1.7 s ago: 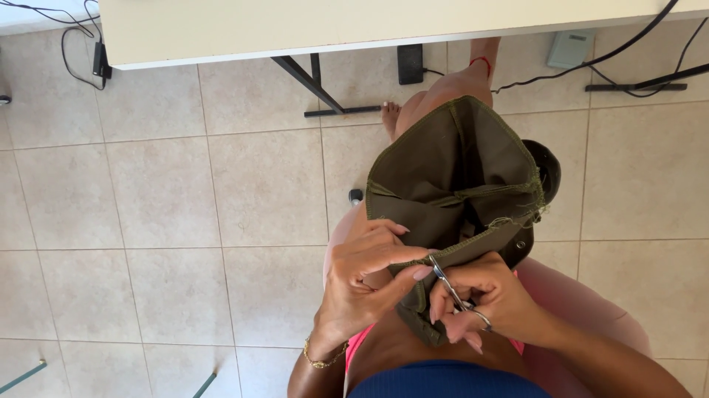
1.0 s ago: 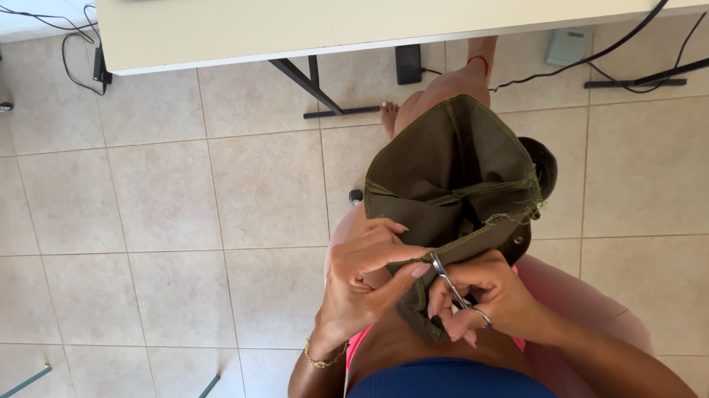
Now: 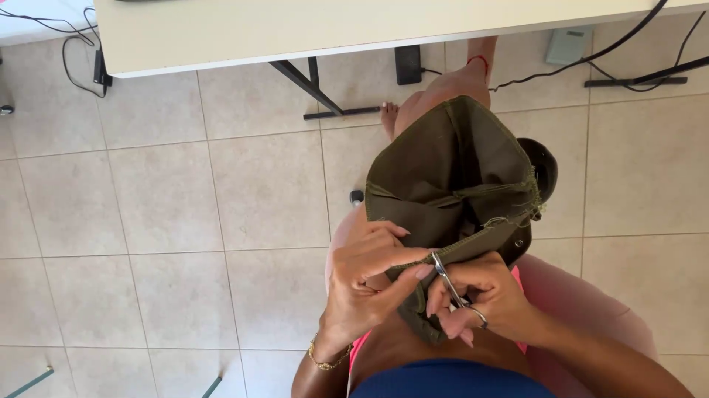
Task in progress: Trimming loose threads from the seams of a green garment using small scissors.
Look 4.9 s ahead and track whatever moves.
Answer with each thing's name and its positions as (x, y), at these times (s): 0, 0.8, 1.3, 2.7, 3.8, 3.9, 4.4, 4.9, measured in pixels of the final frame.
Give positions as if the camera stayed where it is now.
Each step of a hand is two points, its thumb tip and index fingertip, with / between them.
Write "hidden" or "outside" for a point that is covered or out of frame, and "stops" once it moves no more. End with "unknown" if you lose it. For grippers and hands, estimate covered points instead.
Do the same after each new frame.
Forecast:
right hand: (435, 326)/(435, 314) (440, 338)/(437, 321) (439, 333)/(439, 315) (442, 332)/(445, 317) (443, 337)/(444, 318) (446, 335)/(443, 317) (432, 320)/(435, 307) (425, 326)/(427, 309)

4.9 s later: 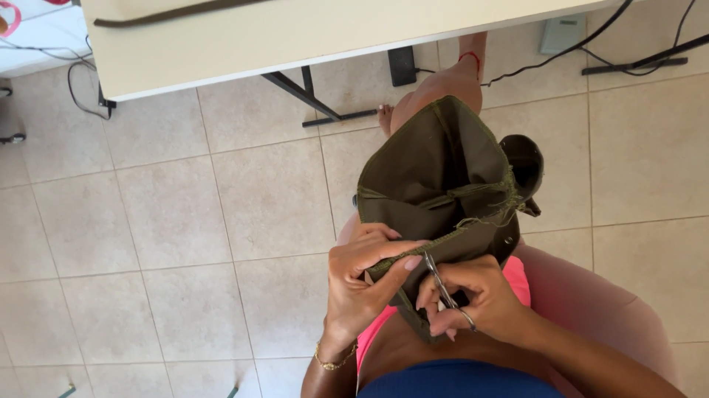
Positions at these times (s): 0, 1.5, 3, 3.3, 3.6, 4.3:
small silver scissors: (445, 293) (440, 274) (446, 270) (438, 269) stops
left hand: (419, 255)/(424, 246) (408, 240)/(414, 230) stops
right hand: (422, 327)/(425, 309) (431, 305)/(420, 297) (445, 300)/(423, 293) (436, 298)/(420, 290) (431, 299)/(420, 290) (418, 289)/(423, 287)

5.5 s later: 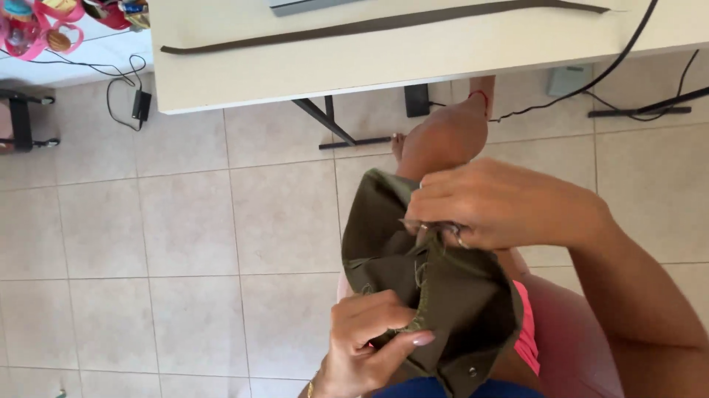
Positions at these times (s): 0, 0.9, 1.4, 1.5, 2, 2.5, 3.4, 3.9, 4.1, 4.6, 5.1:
olive green garment: (430, 279) (452, 206) (455, 210) (457, 211) (456, 211) (455, 212) (456, 211) (455, 211) (455, 212) (444, 225) (417, 224)
small silver scissors: (445, 231) (448, 315) (443, 317) (442, 317) (443, 303) (443, 304) (445, 303) (446, 309) (446, 310) (496, 247) (476, 221)
left hand: (435, 332)/(416, 333) (436, 275)/(443, 269) (433, 279)/(445, 272) (433, 280)/(445, 274) (428, 281)/(438, 274) (428, 282)/(438, 274) (431, 278)/(445, 269) (428, 277)/(440, 267) (428, 277)/(440, 266) (409, 276)/(425, 262) (415, 241)/(416, 230)
right hand: (451, 223)/(422, 234) (423, 344)/(432, 340) (416, 337)/(428, 332) (413, 333)/(430, 334) (420, 317)/(426, 326) (416, 315)/(426, 326) (420, 318)/(429, 321) (420, 328)/(429, 330) (417, 326)/(430, 329) (462, 260)/(455, 234) (441, 238)/(438, 223)

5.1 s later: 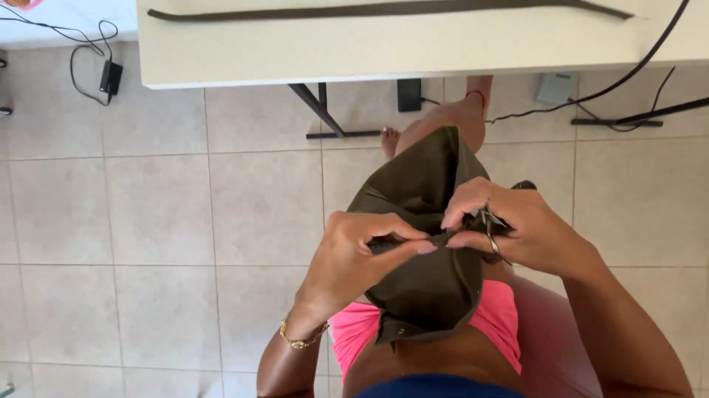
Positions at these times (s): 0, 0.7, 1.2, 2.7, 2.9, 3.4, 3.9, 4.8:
olive green garment: (425, 227) (421, 233) (422, 235) (454, 242) (450, 244) (426, 237) (422, 242) (430, 245)
small silver scissors: (490, 227) (499, 231) (491, 234) (511, 223) (506, 230) (514, 228) (455, 254) (455, 255)
left hand: (431, 247)/(431, 235) (263, 211)/(263, 216) (265, 224)/(278, 231) (465, 190)/(472, 184) (488, 230)/(494, 215) (226, 237)/(217, 228) (404, 221)/(414, 218) (415, 229)/(381, 247)
right hand: (451, 242)/(449, 227) (459, 253)/(455, 224) (451, 257)/(433, 214) (573, 254)/(570, 260) (495, 272)/(551, 261) (479, 246)/(449, 205) (425, 263)/(428, 251) (467, 320)/(520, 280)

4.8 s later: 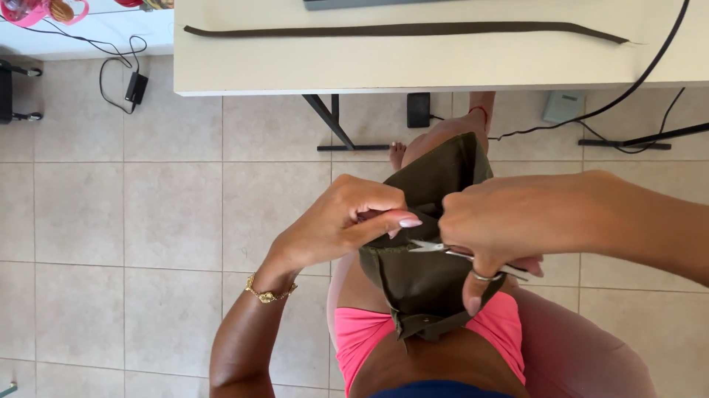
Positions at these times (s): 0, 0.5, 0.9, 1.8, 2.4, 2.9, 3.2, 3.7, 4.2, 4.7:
olive green garment: (432, 238) (429, 240) (420, 232) (432, 234) (439, 224) (435, 233) (445, 217) (445, 217) (440, 213) (434, 210)
small silver scissors: (456, 253) (463, 232) (460, 238) (465, 250) (480, 240) (485, 239) (548, 225) (498, 307) (453, 281) (454, 279)
left hand: (418, 220)/(386, 238) (359, 204)/(369, 211) (246, 175)/(250, 169) outside (421, 238)/(413, 211) (417, 234)/(416, 235) (391, 216)/(382, 205) (423, 257)/(415, 222) (425, 246)/(432, 237) (424, 246)/(430, 238)
right hand: (468, 317)/(519, 276) (483, 289)/(509, 262) (447, 258)/(433, 234) (439, 257)/(435, 236) (460, 251)/(456, 232) (452, 255)/(454, 231) (490, 253)/(500, 214) (466, 351)/(446, 299) (440, 330)/(428, 305) (441, 329)/(428, 305)

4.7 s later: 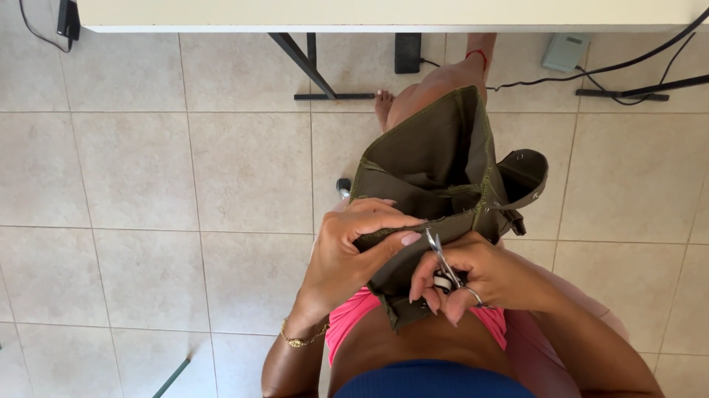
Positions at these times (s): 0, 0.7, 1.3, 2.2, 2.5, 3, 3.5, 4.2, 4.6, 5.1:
olive green garment: (432, 201) (431, 202) (430, 202) (435, 210) (440, 213) (447, 214) (464, 225) stops
small silver scissors: (448, 268) (445, 268) (443, 272) (472, 276) (481, 272) (475, 270) (565, 244) (511, 222) stops
left hand: (415, 236)/(423, 226) (416, 237)/(421, 227) (417, 243)/(421, 230) (433, 240)/(429, 213) (418, 225)/(424, 222) (456, 243)/(445, 216) (444, 217)/(444, 214) (445, 217)/(447, 211) (454, 224)/(453, 216) (437, 211)/(437, 213)
right hand: (431, 323)/(418, 296) (431, 318)/(416, 295) (432, 323)/(419, 302) (448, 327)/(440, 299) (456, 326)/(442, 291) (446, 319)/(440, 291) (504, 244)/(508, 233) (464, 229)/(460, 192) (464, 225)/(463, 185) (466, 226)/(468, 190)

